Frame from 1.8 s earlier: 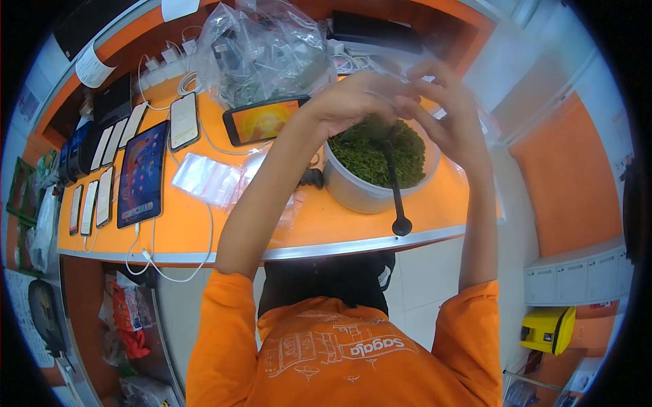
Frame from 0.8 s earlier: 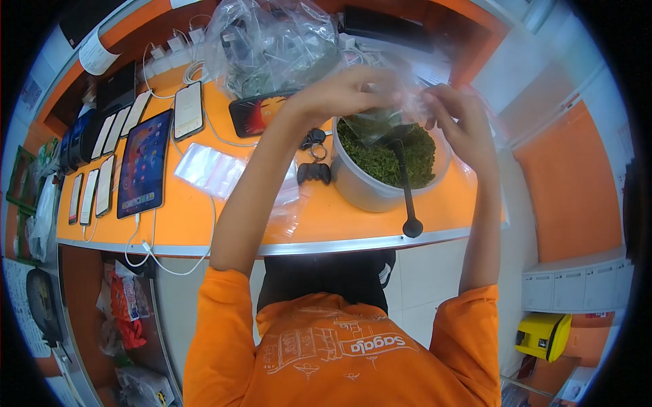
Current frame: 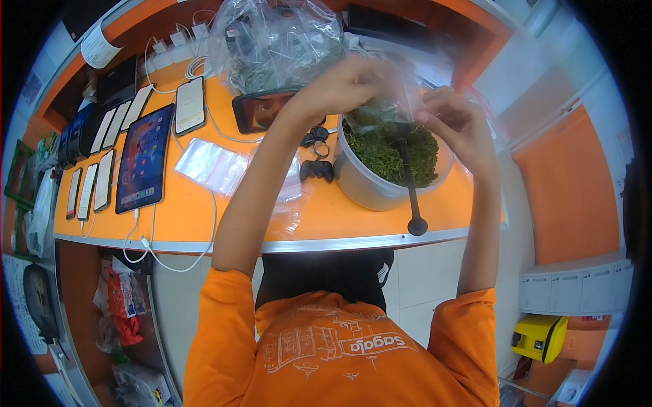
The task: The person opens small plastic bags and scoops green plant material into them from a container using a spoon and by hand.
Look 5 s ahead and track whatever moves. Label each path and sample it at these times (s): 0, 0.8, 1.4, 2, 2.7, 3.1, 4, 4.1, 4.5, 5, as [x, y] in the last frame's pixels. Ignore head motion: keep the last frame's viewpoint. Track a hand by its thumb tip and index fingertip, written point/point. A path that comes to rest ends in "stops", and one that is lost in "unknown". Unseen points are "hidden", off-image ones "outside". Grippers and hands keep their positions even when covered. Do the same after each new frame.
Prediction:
small clear zip bag: [387, 108] [395, 107] [401, 111] [394, 113] [402, 115] [391, 52] hidden hidden hidden hidden
left hand: [398, 89]/[395, 91] [398, 77]/[398, 74] [401, 82]/[401, 76] [409, 88]/[382, 63] [418, 88]/[385, 63] [403, 22]/[378, 3] [349, 127]/[377, 104] [283, 159]/[294, 127] [260, 202]/[262, 192] [265, 197]/[258, 195]
right hand: [424, 116]/[421, 112] [427, 107]/[428, 111] [431, 108]/[429, 108] [425, 106]/[429, 110] [426, 100]/[429, 102] [438, 127]/[440, 130] [421, 129]/[407, 110] [425, 129]/[415, 108] [438, 147]/[438, 131] [434, 140]/[460, 111]

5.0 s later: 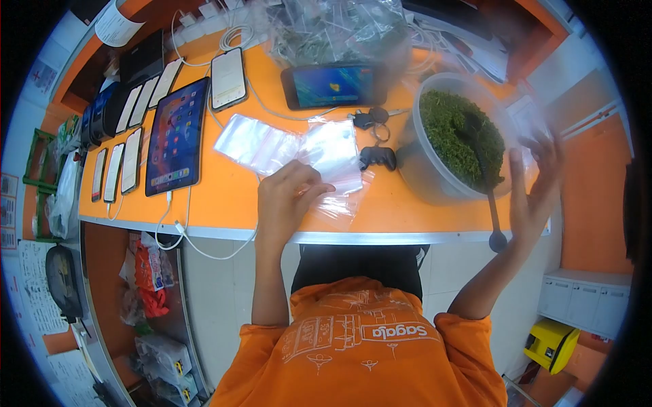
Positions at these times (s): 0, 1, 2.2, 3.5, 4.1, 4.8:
small clear zip bag: [332, 161] [327, 202] [400, 206] [347, 244] [355, 250] [356, 235]
left hand: [323, 186]/[315, 183] [323, 234]/[331, 232] [304, 205]/[299, 207] [351, 258]/[349, 255] [342, 240]/[336, 245] [351, 223]/[349, 228]
right hand: [515, 148]/[543, 123] [347, 269]/[352, 229] [382, 230]/[389, 230] [358, 264]/[362, 256] [358, 257]/[368, 257] [359, 246]/[370, 239]

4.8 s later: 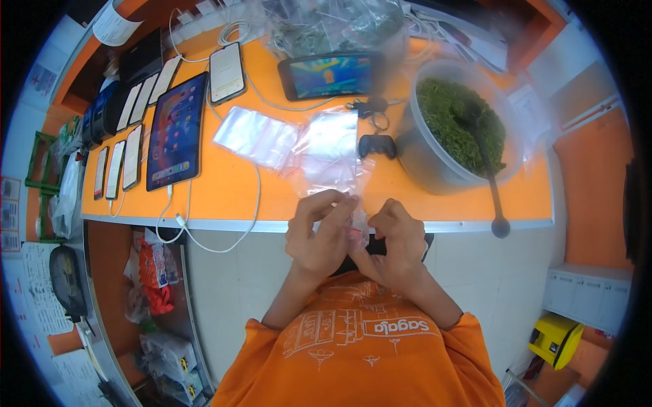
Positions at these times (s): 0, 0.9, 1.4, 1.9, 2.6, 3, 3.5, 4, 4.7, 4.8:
small clear zip bag: [354, 222] [357, 212] [360, 223] [372, 218] [374, 236] [379, 252] [354, 209] [328, 201] [349, 166] [372, 139]
long black spoon: [490, 173] [490, 173] [490, 173] [490, 173] [490, 173] [490, 173] [498, 157] [517, 144] [523, 133] [531, 130]
left hand: [349, 209]/[347, 214] [344, 215]/[342, 226] [346, 226]/[341, 251] [380, 237]/[372, 227] [346, 221]/[330, 197] [387, 237]/[386, 225] [380, 221]/[348, 185] [355, 193]/[335, 171] [377, 160]/[361, 128] [402, 132]/[394, 96]
right hand: [358, 233]/[369, 226] [368, 214]/[382, 211] [367, 215]/[384, 215] [377, 210]/[398, 203] [378, 238]/[396, 208] [373, 245]/[395, 207] [495, 176]/[511, 175] [566, 157]/[526, 146] [577, 150]/[552, 140] [583, 150]/[559, 139]

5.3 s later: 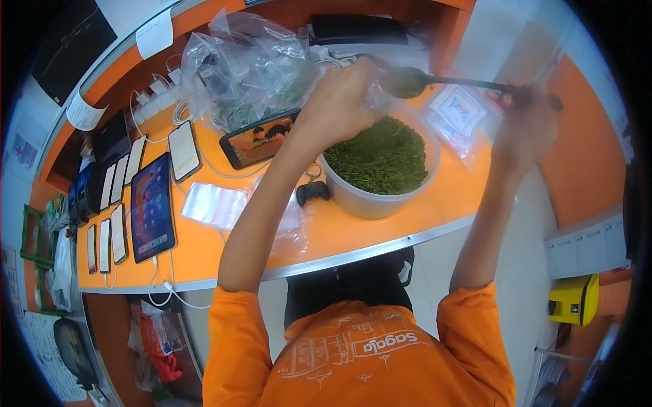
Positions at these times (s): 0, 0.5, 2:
small clear zip bag: [369, 102] [364, 117] [350, 120]
long black spoon: [471, 83] [455, 110] [407, 189]
left hand: [383, 116]/[372, 76] [398, 131]/[389, 92] [370, 102]/[381, 72]
right hand: [539, 84]/[511, 84] [507, 138]/[471, 108] [422, 198]/[416, 180]

